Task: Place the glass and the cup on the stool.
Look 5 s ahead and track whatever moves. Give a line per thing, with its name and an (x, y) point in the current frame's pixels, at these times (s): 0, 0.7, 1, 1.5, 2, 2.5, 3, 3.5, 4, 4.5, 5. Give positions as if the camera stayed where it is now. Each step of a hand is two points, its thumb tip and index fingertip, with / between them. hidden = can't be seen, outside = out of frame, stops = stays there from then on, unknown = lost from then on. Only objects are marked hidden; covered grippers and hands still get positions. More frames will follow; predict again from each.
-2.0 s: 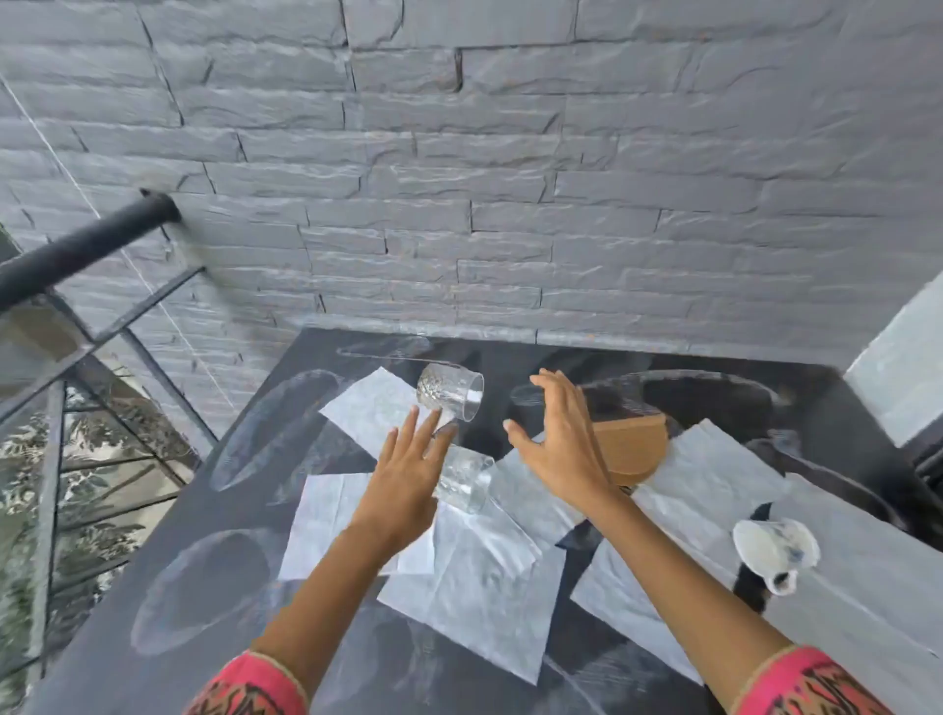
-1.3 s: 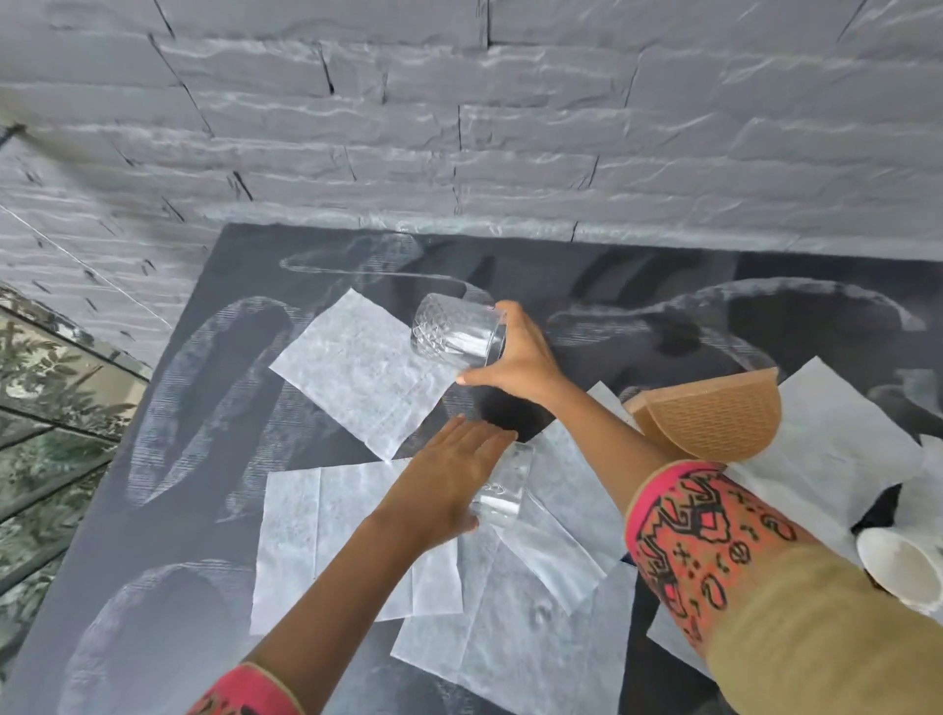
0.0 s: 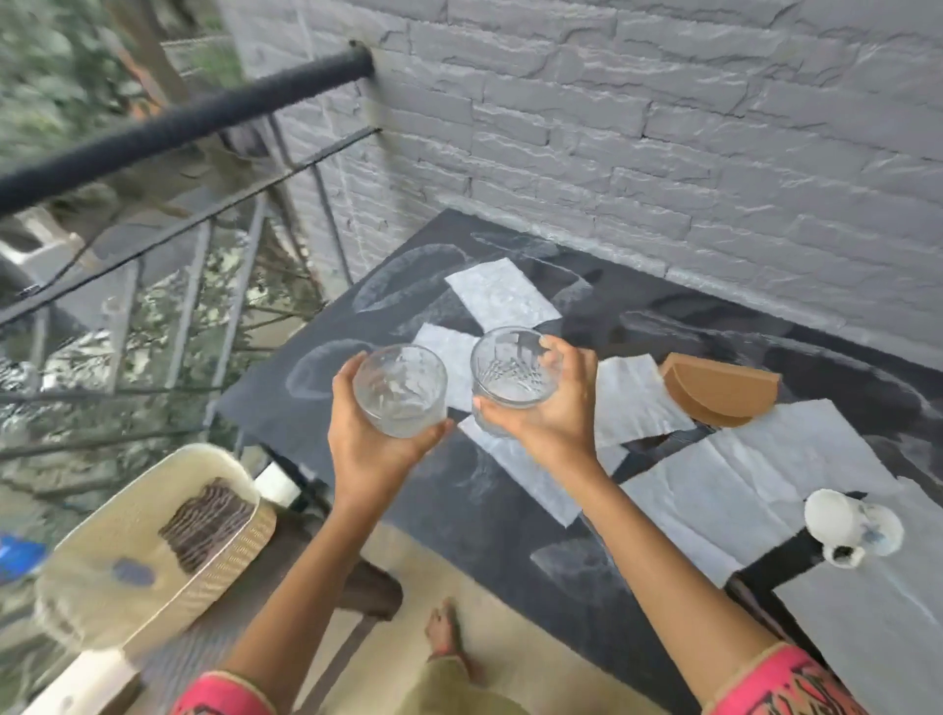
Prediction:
clear patterned glass: (514, 370) (175, 637) (199, 640) (204, 640) (199, 639) (192, 643) stops
clear drinking glass: (401, 391) (55, 709) (118, 705) (146, 687) (143, 683) (122, 695) stops
small white cup: (852, 526) (852, 526) (852, 526) (852, 526) (852, 526) (852, 526) (852, 526) (852, 526) (852, 526) (847, 521) (854, 486)
left hand: (455, 423)/(374, 360) (113, 705)/(15, 698) (157, 704)/(80, 700) (181, 692)/(115, 680) (187, 694)/(102, 680) (101, 595)/(13, 561) (183, 290)/(112, 179) (676, 291)/(639, 186) (794, 427)/(781, 354) (794, 489)/(794, 420) (813, 514)/(828, 436)
right hand: (473, 407)/(533, 342) (154, 693)/(187, 593) (187, 686)/(213, 601) (194, 683)/(218, 603) (183, 680)/(214, 592) (108, 588)/(152, 506) (158, 284)/(224, 187) (704, 282)/(761, 234) (838, 479)/(877, 473) (806, 521)/(869, 520) (876, 496)/(893, 500)

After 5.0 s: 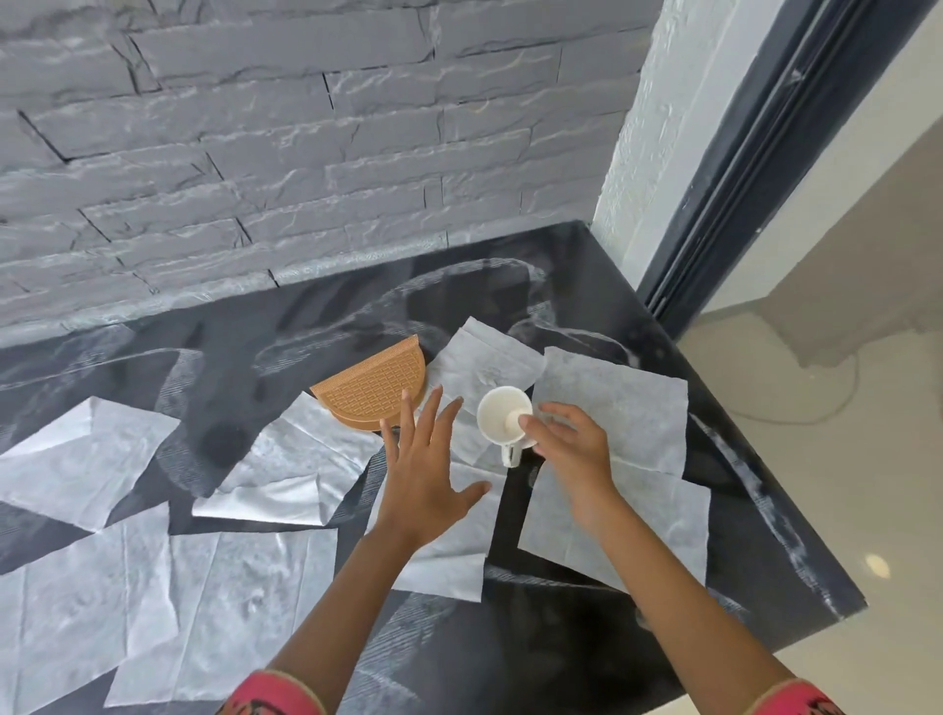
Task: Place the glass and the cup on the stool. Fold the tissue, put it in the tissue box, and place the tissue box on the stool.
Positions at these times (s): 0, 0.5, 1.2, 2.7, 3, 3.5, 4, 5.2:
small white cup: (505, 419) (367, 445) outside outside outside stops
brown tissue holder: (371, 385) (371, 385) (371, 385) (371, 385) (371, 385) (371, 385) hidden (330, 376)
left hand: (494, 472)/(461, 394) (391, 484)/(333, 424) outside outside outside unknown
right hand: (520, 418)/(534, 408) (372, 435)/(382, 459) outside outside outside unknown

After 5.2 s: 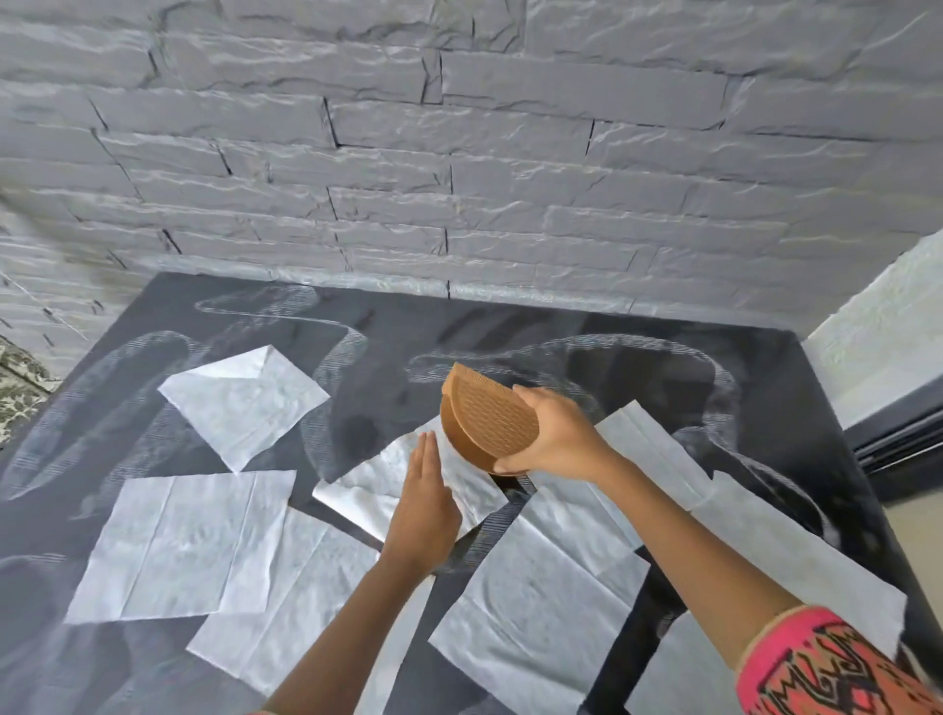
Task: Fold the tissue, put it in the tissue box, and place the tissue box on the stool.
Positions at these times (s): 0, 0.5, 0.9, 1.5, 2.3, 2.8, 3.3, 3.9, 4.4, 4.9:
brown tissue holder: (486, 419) (157, 602) outside outside outside stops
white tissue sheet: (187, 544) (187, 544) (187, 544) (187, 544) (174, 548) (112, 660) (170, 581) (200, 608) hidden hidden
white tissue sheet: (302, 612) (302, 612) (302, 612) (302, 612) (302, 612) (302, 612) (298, 615) (303, 638) hidden hidden
stack of white tissues: hidden hidden hidden hidden hidden hidden hidden hidden (177, 704) (275, 667)
left hand: (435, 488)/(427, 427) (123, 606)/(146, 550) outside outside (27, 603)/(21, 556) (59, 527)/(118, 540) (126, 571)/(151, 562) (165, 594)/(193, 584) (208, 572)/(236, 614) (285, 586)/(300, 589)
right hand: (494, 467)/(509, 387) (130, 623)/(164, 581) outside/(37, 679) (116, 644)/(157, 630) (262, 500)/(267, 504) (68, 568)/(44, 504) (318, 624)/(335, 608) (360, 637)/(363, 652) (191, 634)/(208, 629) (470, 672)/(485, 649)

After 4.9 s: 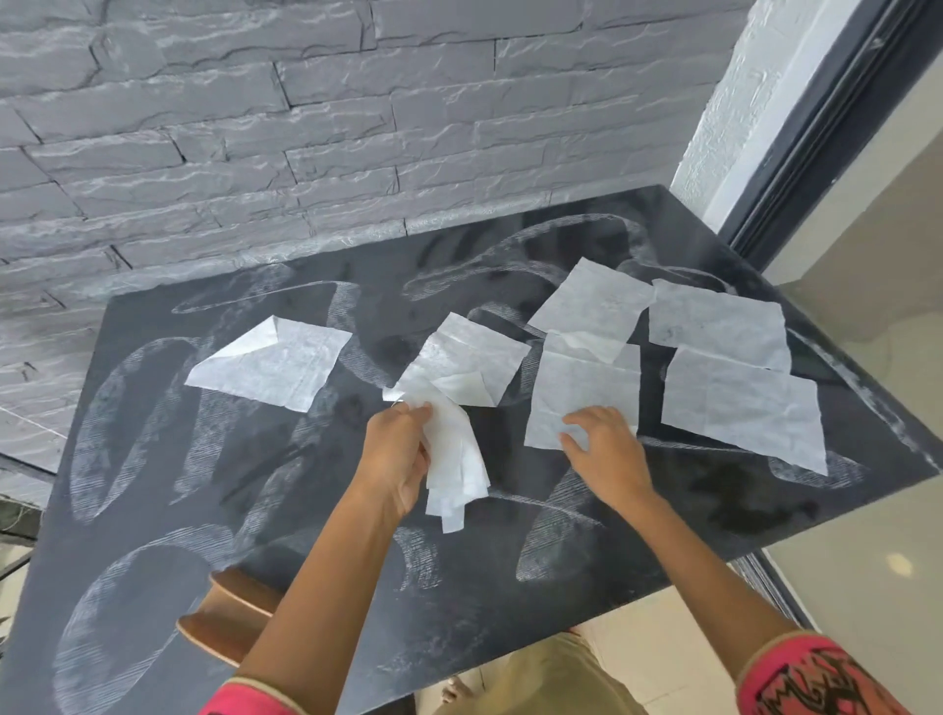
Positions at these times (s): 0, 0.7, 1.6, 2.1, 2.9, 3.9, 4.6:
white tissue sheet: (584, 391) (566, 381) hidden hidden hidden hidden hidden
white tissue sheet: (744, 408) (744, 408) (762, 402) (761, 395) hidden hidden hidden
stack of white tissues: (451, 460) (488, 463) (578, 387) (607, 357) (614, 332) (618, 321) (624, 296)
left hand: (430, 410)/(446, 402) (462, 418)/(482, 410) (553, 350)/(572, 345) (582, 320)/(607, 321) (596, 303)/(610, 304) (598, 293)/(607, 290) (595, 280)/(616, 288)
right hand: (566, 435)/(567, 423) (558, 385)/(553, 389) (672, 392)/(684, 389) (697, 367)/(694, 369) (644, 321)/(628, 299) (675, 307)/(670, 307) (641, 304)/(607, 287)

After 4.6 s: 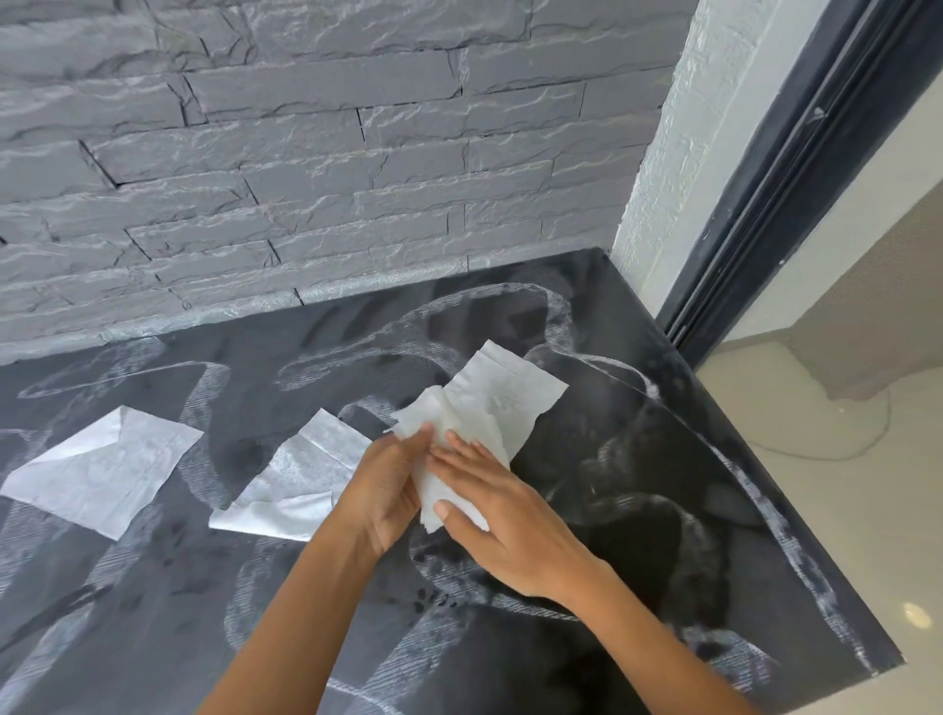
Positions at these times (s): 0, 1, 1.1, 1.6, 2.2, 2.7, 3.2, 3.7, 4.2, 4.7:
white tissue sheet: (504, 394) (501, 398) (461, 396) (357, 468) hidden hidden hidden hidden hidden hidden
white tissue sheet: (295, 481) (295, 481) (295, 481) (295, 481) (304, 477) (316, 475) (282, 477) hidden hidden hidden
stack of white tissues: (449, 450) (339, 494) (362, 503) (303, 503) (33, 598) (13, 614) (56, 607) (16, 606) outside outside
left hand: (427, 420)/(456, 428) (316, 471)/(330, 457) (328, 469)/(345, 455) (289, 470)/(322, 468) outside outside (11, 571)/(33, 565) outside/(41, 535) outside outside
right hand: (438, 486)/(429, 437) (464, 396)/(452, 408) (453, 382)/(438, 386) (276, 530)/(267, 483) (261, 539)/(275, 497) (317, 517)/(318, 510) (266, 493)/(262, 498) (44, 636)/(34, 607) (84, 501)/(61, 494) (183, 480)/(182, 483)

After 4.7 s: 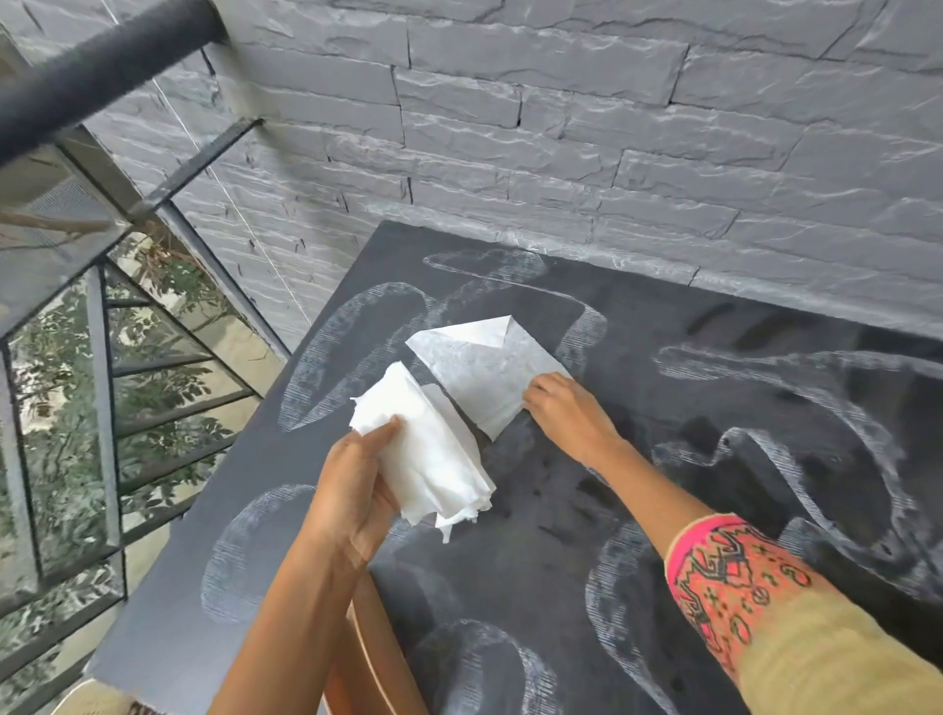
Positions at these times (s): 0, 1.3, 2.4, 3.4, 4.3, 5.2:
stack of white tissues: (426, 450) (535, 539) (724, 500) (773, 499) (485, 662) (346, 663)
left hand: (404, 420)/(418, 412) (547, 474)/(567, 484) (526, 358)/(620, 397) (693, 465)/(708, 400) (410, 599)/(405, 550) (291, 613)/(337, 532)
right hand: (539, 410)/(540, 413) (590, 493)/(583, 436) (828, 448)/(791, 424) (817, 578)/(914, 437) (585, 683)/(605, 672) outside

